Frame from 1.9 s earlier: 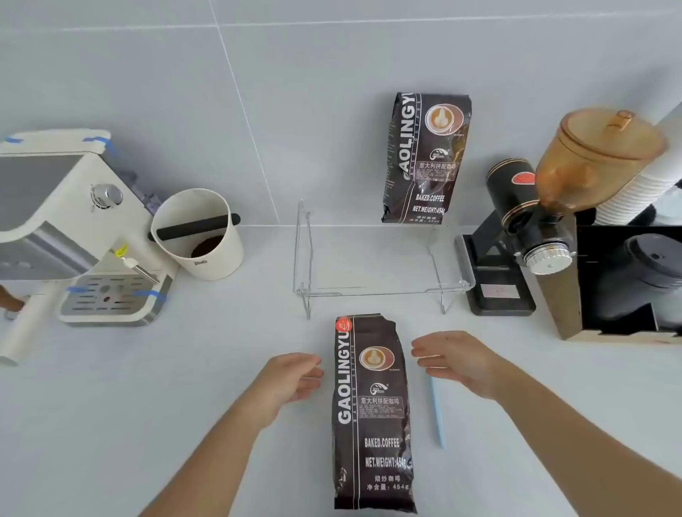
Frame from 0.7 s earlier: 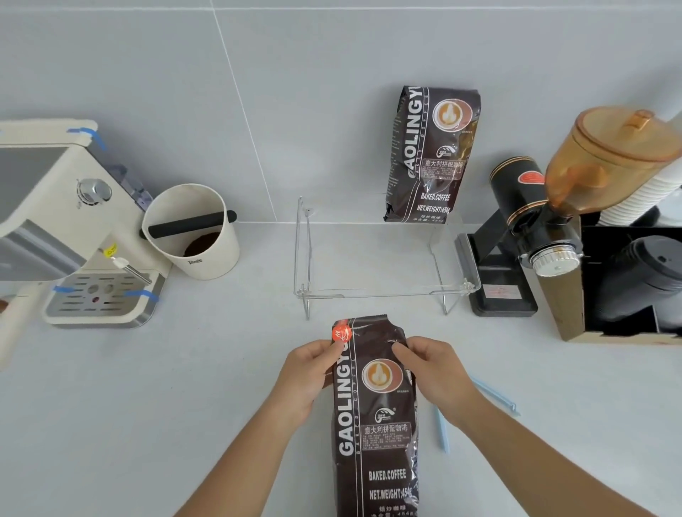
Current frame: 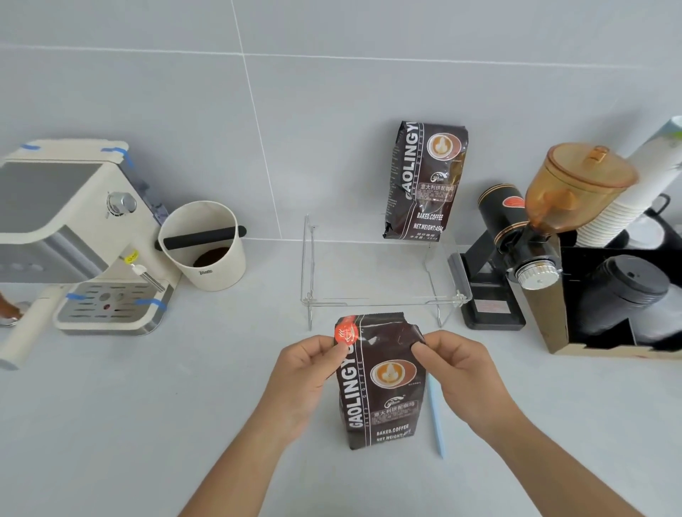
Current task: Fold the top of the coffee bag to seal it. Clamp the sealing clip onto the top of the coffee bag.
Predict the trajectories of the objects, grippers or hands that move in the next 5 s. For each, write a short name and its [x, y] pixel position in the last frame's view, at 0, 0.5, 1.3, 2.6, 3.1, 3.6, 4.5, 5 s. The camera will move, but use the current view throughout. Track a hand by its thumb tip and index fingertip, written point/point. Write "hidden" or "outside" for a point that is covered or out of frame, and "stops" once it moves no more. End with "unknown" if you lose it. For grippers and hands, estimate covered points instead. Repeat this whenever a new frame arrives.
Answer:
light blue sealing clip: [435, 416] [435, 416] [435, 416] [435, 416] [435, 416] [435, 416] [450, 360] [407, 336]
left hand: [348, 347]/[356, 353] [348, 343]/[350, 308] [349, 338]/[356, 341] [362, 366]/[369, 356] [347, 360]/[356, 363] [346, 367]/[357, 361] [337, 361]/[350, 354] [338, 350]/[346, 343]
right hand: [414, 347]/[412, 360] [400, 341]/[393, 317] [393, 336]/[389, 340] [403, 364]/[394, 366] [413, 357]/[410, 359] [479, 381]/[474, 374] [490, 368]/[483, 366] [443, 328]/[431, 318]

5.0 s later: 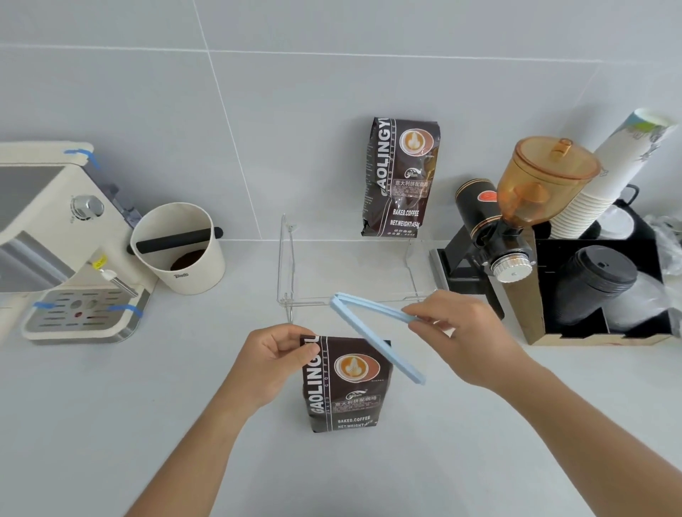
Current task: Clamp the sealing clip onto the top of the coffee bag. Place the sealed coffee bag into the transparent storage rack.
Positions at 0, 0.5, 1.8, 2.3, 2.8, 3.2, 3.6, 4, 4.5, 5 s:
dark brown coffee bag: [346, 386] [341, 386] [339, 394] [341, 399] [341, 399] [343, 401] [342, 396] [340, 392] [344, 391] [340, 369]
light blue sealing clip: [373, 333] [328, 347] [338, 358] [350, 357] [353, 359] [350, 359] [346, 353] [344, 350] [347, 353] [343, 317]
left hand: [313, 350]/[320, 342] [305, 357]/[307, 335] [301, 360]/[304, 333] [330, 351]/[336, 332] [328, 350]/[333, 340] [328, 352]/[333, 343] [322, 357]/[324, 332] [316, 398]/[315, 355] [321, 420]/[316, 375] [316, 399]/[312, 361]
right hand: [415, 324]/[403, 314] [370, 320]/[357, 314] [373, 388]/[365, 314] [384, 361]/[376, 333] [389, 362]/[385, 353] [391, 362]/[387, 357] [390, 363]/[381, 346] [370, 389]/[359, 357] [369, 413]/[363, 365] [365, 390]/[362, 351]

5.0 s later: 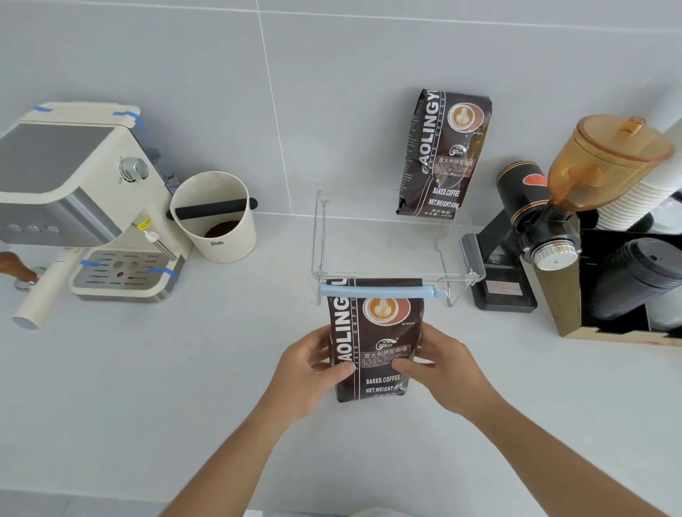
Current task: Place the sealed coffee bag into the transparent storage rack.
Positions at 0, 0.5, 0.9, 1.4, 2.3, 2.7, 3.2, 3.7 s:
dark brown coffee bag: [375, 341] [373, 254] [368, 180] [360, 158] [357, 150] [355, 144] stops
light blue sealing clip: [383, 291] [384, 177] [379, 101] [368, 103] [364, 102] [362, 89] [362, 88] [362, 82]
left hand: [349, 368]/[347, 332] [346, 287]/[337, 247] [340, 217]/[338, 179] [340, 183]/[343, 154] [338, 173]/[338, 151] [338, 160]/[339, 143] [338, 161]/[338, 147] [327, 155]/[325, 153]
right hand: [397, 365]/[395, 327] [400, 282]/[401, 247] [393, 211]/[394, 180] [382, 189]/[379, 156] [373, 178]/[374, 142] [371, 170]/[375, 139] [372, 169]/[372, 140] [385, 156]/[371, 138]

